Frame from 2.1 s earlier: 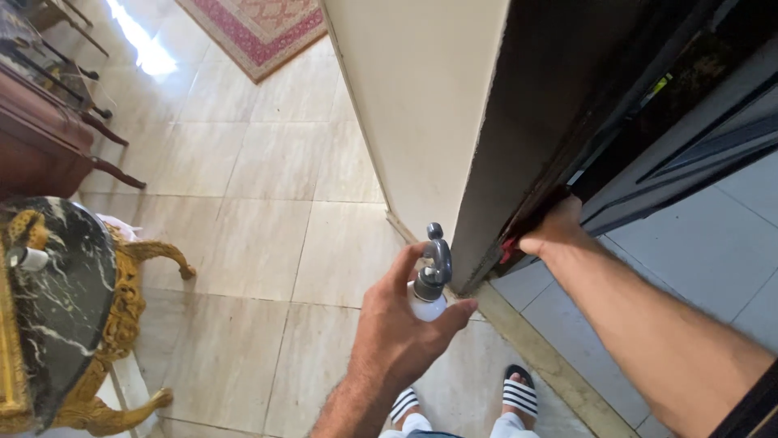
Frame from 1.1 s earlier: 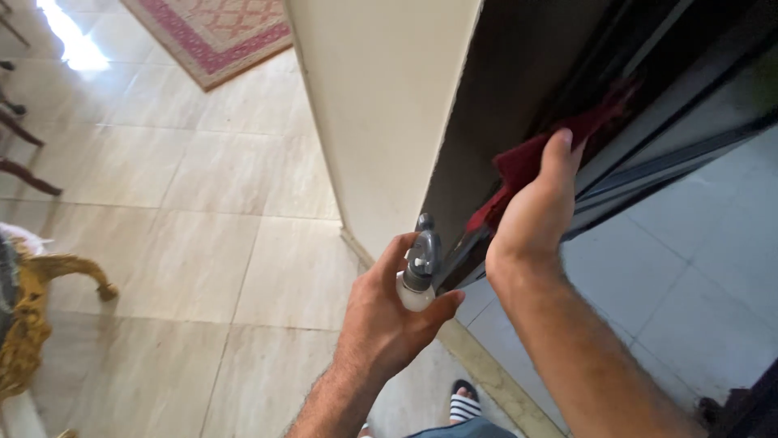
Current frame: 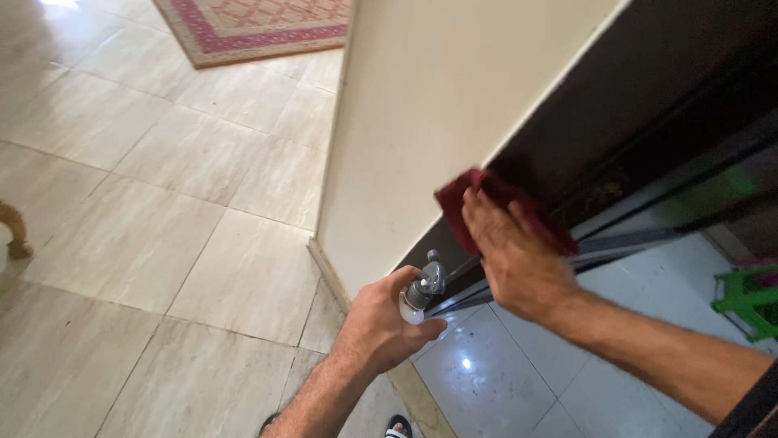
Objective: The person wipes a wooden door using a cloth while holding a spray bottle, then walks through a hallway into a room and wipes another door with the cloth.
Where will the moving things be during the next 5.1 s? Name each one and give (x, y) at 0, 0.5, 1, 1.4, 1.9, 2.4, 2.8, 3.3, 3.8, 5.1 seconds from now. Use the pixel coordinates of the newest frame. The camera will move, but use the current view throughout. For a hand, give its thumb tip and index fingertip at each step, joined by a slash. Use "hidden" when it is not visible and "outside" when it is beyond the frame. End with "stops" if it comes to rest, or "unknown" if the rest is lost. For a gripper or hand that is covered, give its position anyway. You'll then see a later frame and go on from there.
white spray bottle with grey trigger: (417, 298) (388, 307) (388, 342) (422, 358) (433, 357) (422, 366) (404, 404) (410, 391) (417, 387) (424, 410)
dark red cloth: (492, 213) (505, 216) (438, 265) (447, 246) (433, 256) (425, 261) (420, 270) (421, 254) (460, 255) (567, 240)
left hand: (441, 329)/(422, 281) (418, 334)/(398, 294) (426, 357)/(383, 318) (464, 369)/(413, 332) (455, 390)/(422, 343) (445, 400)/(420, 353) (429, 430)/(400, 384) (439, 419)/(407, 371) (450, 417)/(414, 360) (466, 434)/(429, 370)
right hand: (480, 255)/(470, 202) (521, 258)/(472, 225) (457, 294)/(424, 274) (474, 280)/(440, 261) (455, 283)/(425, 271) (446, 287)/(417, 276) (439, 293)/(414, 283) (442, 283)/(414, 272) (482, 287)/(450, 264) (566, 266)/(555, 232)

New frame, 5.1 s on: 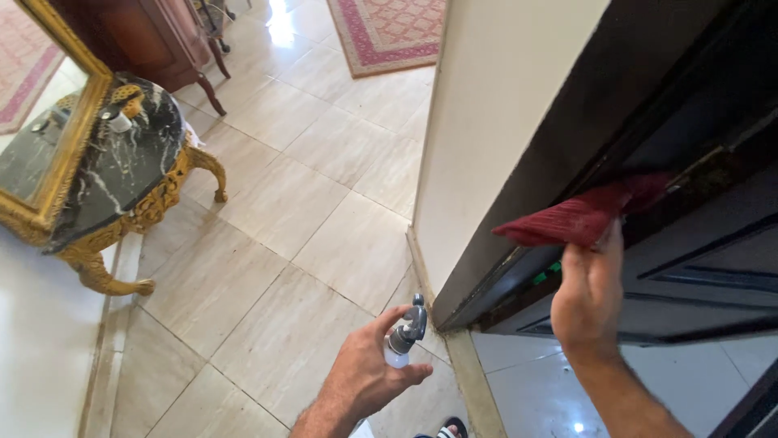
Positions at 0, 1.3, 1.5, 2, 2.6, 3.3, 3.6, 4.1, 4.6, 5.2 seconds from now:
white spray bottle with grey trigger: (400, 342) (367, 298) (355, 275) (365, 266) (401, 263) (406, 258) (404, 257) (398, 254) (399, 256) (400, 264)
dark red cloth: (583, 215) (551, 219) (530, 239) (520, 241) (491, 268) (511, 284) (510, 285) (506, 279) (489, 277) (490, 278)
left hand: (429, 374)/(418, 315) (393, 324)/(389, 275) (376, 301)/(378, 254) (379, 294)/(391, 243) (415, 286)/(421, 246) (426, 281)/(425, 241) (424, 278)/(422, 239) (419, 274)/(417, 235) (419, 277)/(416, 237) (421, 285)/(419, 245)
right hand: (574, 241)/(574, 206) (634, 172)/(600, 168) (601, 194)/(574, 184) (585, 207)/(558, 197) (548, 245)/(523, 233) (545, 263)/(535, 262) (541, 263)/(533, 267) (530, 254)/(518, 251) (554, 243)/(535, 233) (556, 261)/(540, 244)

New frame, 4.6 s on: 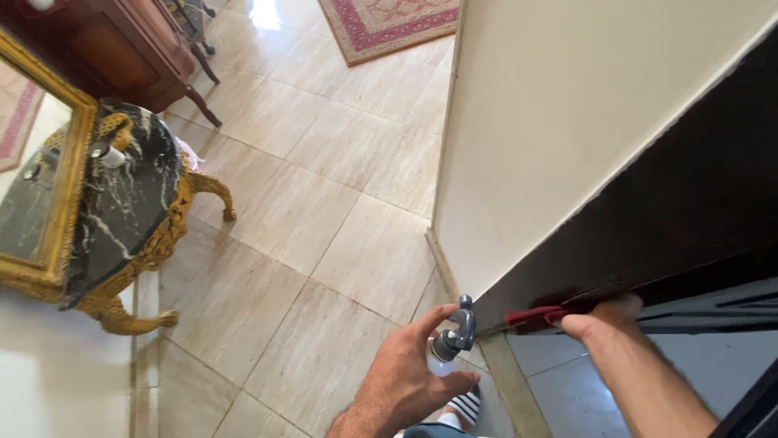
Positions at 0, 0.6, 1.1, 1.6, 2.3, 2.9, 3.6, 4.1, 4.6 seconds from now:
white spray bottle with grey trigger: (445, 349) (448, 359) (442, 373) (477, 376) (515, 435) outside outside outside outside
dark red cloth: (539, 318) (538, 313) (521, 319) (546, 315) (606, 336) outside outside outside hidden
left hand: (476, 384)/(461, 316) (480, 394)/(465, 325) (472, 407)/(458, 336) (505, 412)/(488, 334) outside/(538, 390) outside outside unknown
right hand: (617, 278)/(588, 261) (618, 295)/(594, 270) (597, 291)/(576, 272) (614, 303)/(583, 275) (678, 336)/(647, 294) outside outside outside unknown

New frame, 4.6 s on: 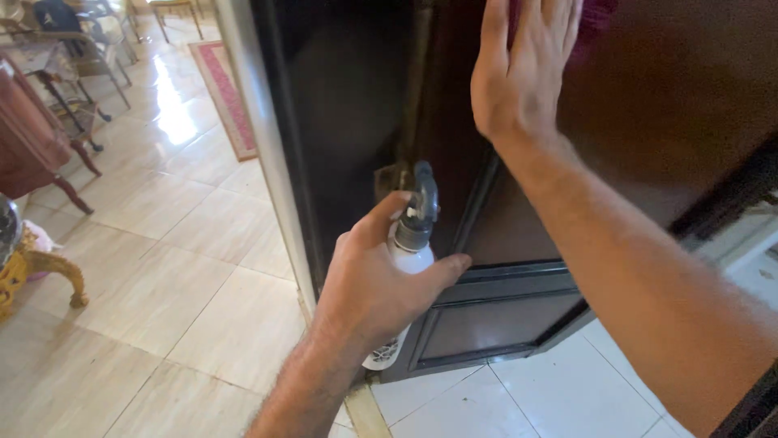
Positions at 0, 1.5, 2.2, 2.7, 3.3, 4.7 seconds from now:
white spray bottle with grey trigger: (406, 262) (364, 232) (369, 238) (362, 246) (379, 246) (414, 293)
dark red cloth: (581, 19) (524, 35) (518, 42) (532, 75) (510, 124) (465, 247)
left hand: (462, 265)/(411, 199) (402, 234)/(376, 202) (412, 237)/(373, 204) (405, 245)/(373, 216) (420, 250)/(382, 210) (459, 300)/(427, 263)
right hand: (494, 3)/outside (436, 65)/(483, 7) (433, 81)/(473, 27) (472, 104)/(515, 58) (482, 131)/(527, 93) (465, 244)/(477, 222)

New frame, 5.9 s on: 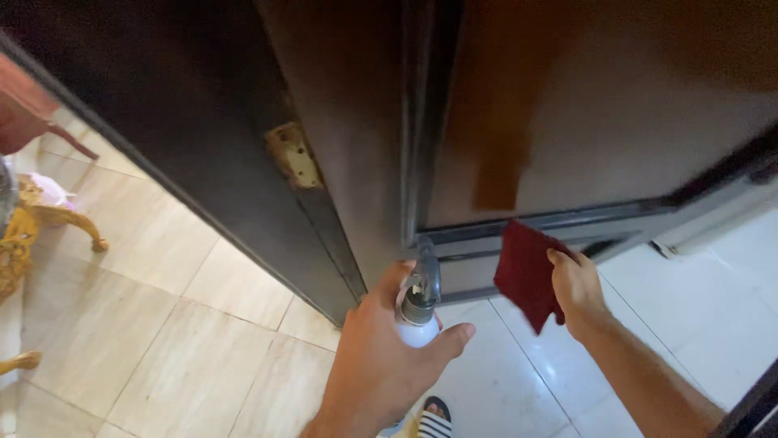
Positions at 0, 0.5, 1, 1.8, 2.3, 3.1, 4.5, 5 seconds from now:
white spray bottle with grey trigger: (417, 325) (464, 291) (515, 286) (555, 302) (525, 299) (420, 331) (310, 428) outside
dark red cloth: (530, 274) (560, 307) (620, 307) (638, 210) (610, 210) (474, 231) (346, 296) (245, 352)
left hand: (466, 333)/(424, 278) (497, 297)/(481, 264) (557, 302)/(532, 253) (595, 320)/(551, 272) (565, 312)/(517, 269) (454, 342)/(414, 297) (339, 378)/(285, 363) outside
right hand: (554, 254)/(543, 247) (603, 296)/(597, 289) (666, 294)/(664, 290) (616, 221)/(612, 212) (600, 229)/(599, 209) (450, 250)/(450, 235) (352, 275)/(337, 262) (233, 327)/(224, 317)

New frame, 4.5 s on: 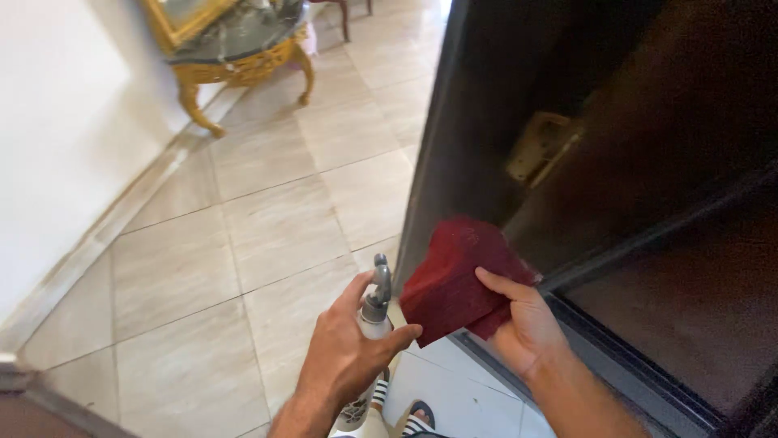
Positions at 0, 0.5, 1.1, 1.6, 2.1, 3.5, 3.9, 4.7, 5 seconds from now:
white spray bottle with grey trigger: (368, 341) (240, 305) (117, 175) (158, 62) outside outside outside outside outside
dark red cloth: (459, 280) (356, 248) (224, 155) (258, 67) outside outside outside outside outside
left hand: (419, 330)/(385, 281) (285, 275)/(250, 246) (152, 146)/(126, 139) (186, 43)/(171, 43) outside outside outside outside outside
right hand: (482, 270)/(474, 250) (365, 225)/(363, 213) (210, 133)/(233, 134) (251, 43)/(269, 51) outside outside outside outside outside

